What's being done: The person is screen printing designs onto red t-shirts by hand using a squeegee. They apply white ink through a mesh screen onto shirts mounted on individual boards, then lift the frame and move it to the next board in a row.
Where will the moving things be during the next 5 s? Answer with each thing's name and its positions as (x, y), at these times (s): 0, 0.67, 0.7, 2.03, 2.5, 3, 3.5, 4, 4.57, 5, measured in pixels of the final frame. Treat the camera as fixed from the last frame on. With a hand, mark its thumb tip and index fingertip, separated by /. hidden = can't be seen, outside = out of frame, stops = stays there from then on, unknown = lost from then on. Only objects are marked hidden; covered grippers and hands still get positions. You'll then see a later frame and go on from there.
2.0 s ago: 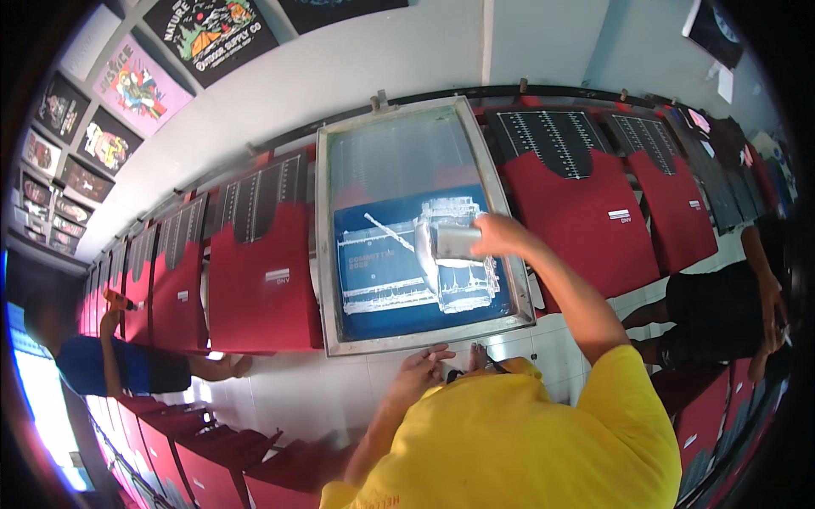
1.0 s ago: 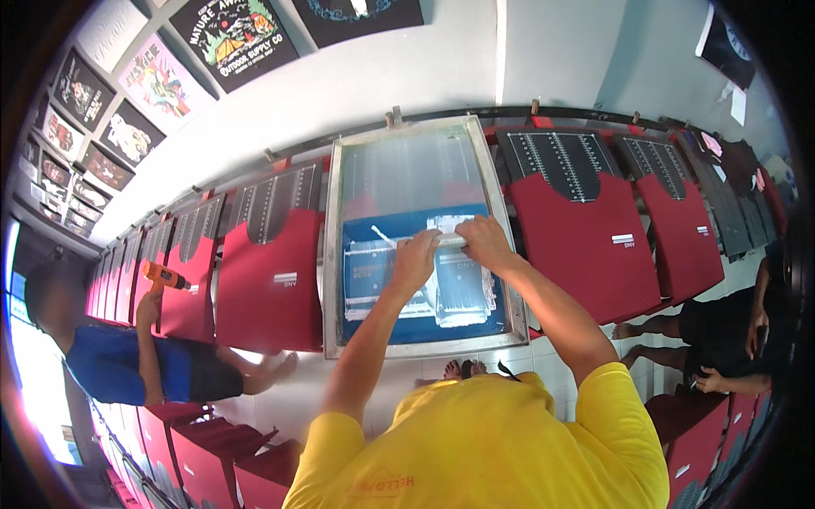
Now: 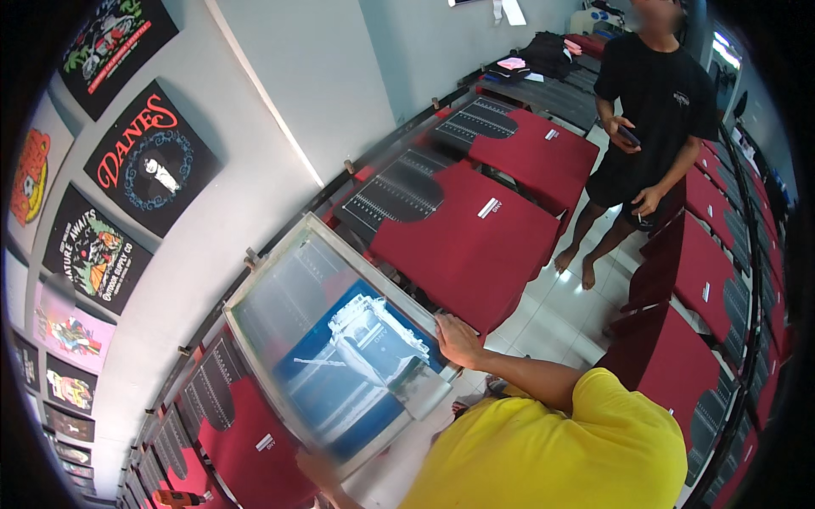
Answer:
metal-framed blue printing screen: (337, 337) (353, 309) (357, 303) (443, 217) stops
metal-handled squeegee: (418, 387) (418, 387) (418, 387) (418, 387) (418, 387) (526, 259) (486, 221) (455, 212) (529, 241) (484, 216)
left hand: (307, 443)/(306, 448) (323, 433)/(340, 447) (333, 428)/(349, 443) (419, 330)/(424, 336) (420, 333)/(422, 341) (524, 303)/(531, 307) (526, 285)/(541, 288) (533, 285)/(537, 285) (530, 250)/(524, 231) (481, 226)/(476, 213)
right hand: (437, 330)/(438, 317) (475, 285)/(468, 280) (481, 279)/(474, 274) (533, 204)/(527, 201) (530, 209)/(524, 206) (557, 255)/(533, 240) (508, 215)/(500, 206) (476, 204)/(465, 199) (538, 232)/(529, 227) (494, 208)/(492, 208)

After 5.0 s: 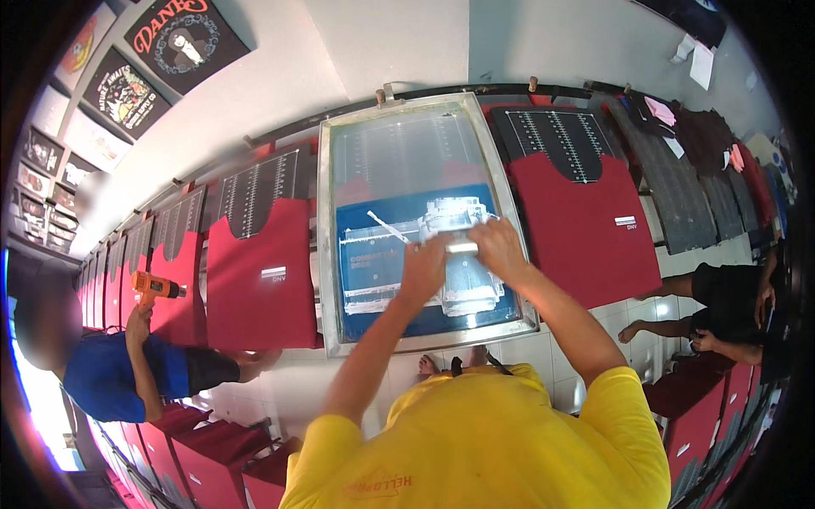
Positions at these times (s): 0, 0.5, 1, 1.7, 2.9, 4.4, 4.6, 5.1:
metal-handled squeegee: (461, 246) (470, 314) (474, 325) (474, 325) (474, 325) (478, 326) (478, 332) (469, 228)
left hand: (444, 254)/(450, 237) (454, 341)/(461, 319) (387, 316)/(373, 299) (306, 295)/(315, 319) (321, 291)/(329, 303) (453, 346)/(462, 325) (453, 353)/(464, 333) (447, 235)/(455, 227)
right hand: (480, 246)/(476, 244) (485, 325)/(481, 313) (505, 300)/(515, 274) (530, 278)/(527, 262) (549, 289)/(547, 272) (493, 345)/(486, 321) (494, 344)/(488, 332) (490, 236)/(487, 234)

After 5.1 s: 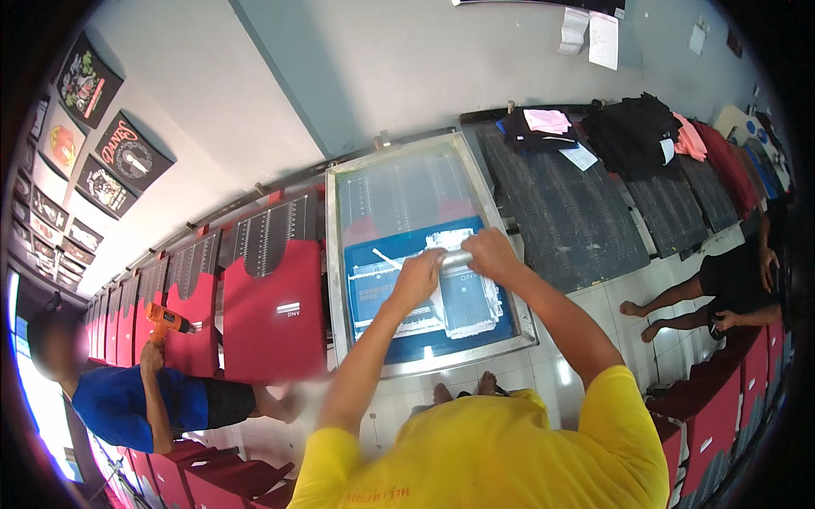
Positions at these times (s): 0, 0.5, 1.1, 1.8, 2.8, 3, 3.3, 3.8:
metal-framed blue printing screen: (418, 248) (418, 248) (411, 250) (526, 224) (737, 386) (750, 390) (759, 389) hidden
metal-handled squeegee: (456, 258) (470, 343) (523, 473) stops
left hand: (441, 264)/(445, 257) (462, 375)/(465, 354) (329, 325)/(330, 336) (362, 267)/(368, 268) (699, 320)/(692, 318) (726, 326)/(719, 325) (747, 328)/(741, 327) (773, 316)/(769, 315)
right hand: (475, 260)/(471, 258) (480, 374)/(482, 343) (517, 298)/(518, 290) (607, 324)/(607, 313) (666, 492)/(670, 490) (671, 493)/(674, 493) (685, 480)/(686, 481) (724, 442)/(723, 446)

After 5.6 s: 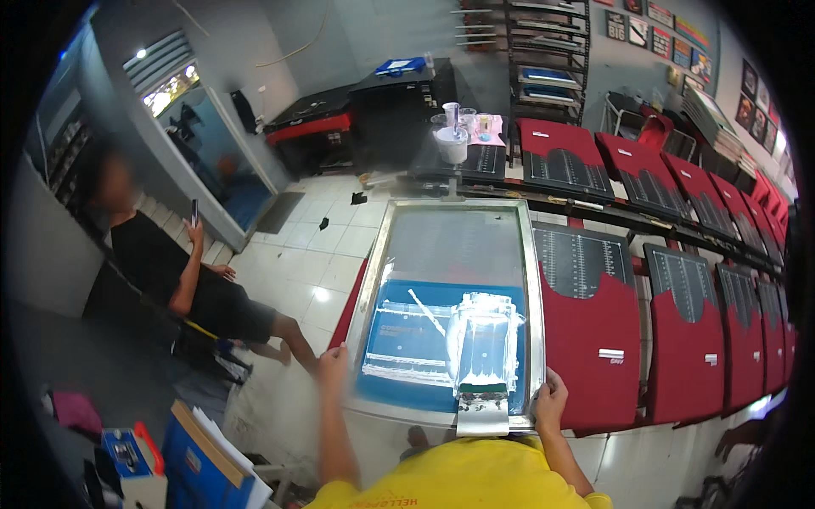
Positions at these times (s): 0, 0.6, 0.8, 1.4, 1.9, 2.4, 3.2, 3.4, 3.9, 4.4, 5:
metal-framed blue printing screen: (452, 303) (434, 299) (434, 300) (435, 301) (436, 302) (436, 302) (436, 302) (436, 302) (435, 295) (447, 303) (520, 350)
metal-handled squeegee: (483, 410) (483, 410) (483, 410) (483, 410) (469, 403) (462, 394) (438, 402) (429, 399) (437, 409) stops
left hand: (343, 344)/(344, 353) (336, 324)/(336, 337) (337, 326)/(337, 335) (341, 326)/(340, 333) (397, 389)/(407, 382) (419, 390)/(433, 377) (411, 413)/(424, 403) (406, 418)/(420, 405) (338, 328)/(338, 331) (330, 330)/(335, 341) (396, 379)/(396, 375)
right hand: (545, 390)/(545, 371) (508, 393)/(512, 376) (506, 390)/(510, 375) (506, 384)/(510, 373) (447, 423)/(443, 398) (453, 392)/(453, 384) (433, 422)/(442, 402) (429, 423)/(440, 399) (495, 384)/(503, 376) (523, 406)/(528, 393) (601, 458)/(604, 443)

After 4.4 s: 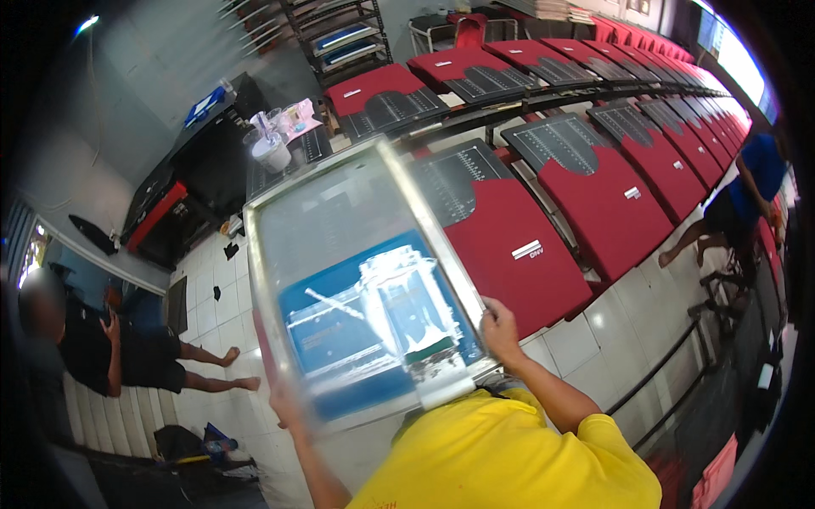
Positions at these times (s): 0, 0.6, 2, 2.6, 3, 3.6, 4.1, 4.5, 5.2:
metal-framed blue printing screen: (357, 280) (445, 271) (446, 274) (446, 274) (446, 274) (446, 274) (450, 273) (454, 273) (455, 280)
metal-handled squeegee: (439, 373) (439, 373) (543, 367) (521, 325) (519, 310) (538, 376) (548, 367) stops
left hand: (282, 377)/(293, 383) (367, 373)/(363, 370) (483, 389)/(481, 374) (503, 347)/(505, 326) (497, 329)/(501, 306) (513, 404)/(511, 384) (364, 379)/(367, 385) (359, 385)/(365, 391) (376, 384)/(389, 388)
right hand: (486, 312)/(481, 300) (585, 300)/(576, 288) (567, 376)/(551, 357) (537, 321)/(531, 318) (535, 307)/(530, 300) (554, 383)/(550, 353) (572, 299)/(566, 286) (583, 296)/(574, 284) (586, 297)/(578, 285)

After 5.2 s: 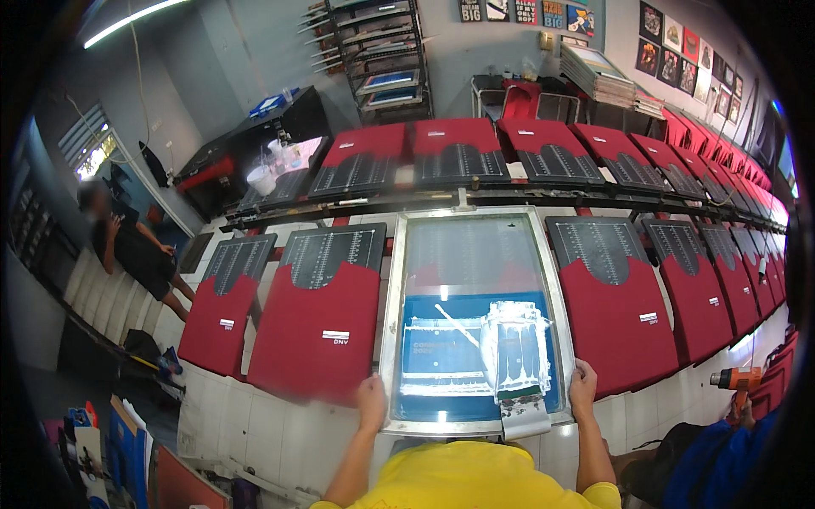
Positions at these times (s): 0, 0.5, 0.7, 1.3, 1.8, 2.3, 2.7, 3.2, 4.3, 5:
metal-handled squeegee: (523, 412) (523, 412) (523, 412) (523, 412) (518, 408) (517, 395) (518, 322) (520, 409) (531, 408) (531, 408)
left hand: (374, 374)/(381, 384) (373, 372)/(377, 377) (374, 374)/(376, 377) (375, 374)/(373, 376) (460, 412)/(468, 403) (499, 413)/(509, 394) (500, 330)/(508, 318) (498, 435)/(507, 415) (381, 358)/(381, 368) (388, 382)/(390, 383)
right hand: (576, 371)/(573, 360) (574, 368)/(571, 358) (573, 368)/(569, 358) (570, 365)/(569, 358) (538, 431)/(528, 403) (530, 400)/(526, 394) (529, 327)/(529, 325) (523, 431)/(524, 410) (573, 373)/(571, 364) (589, 366)/(588, 356)

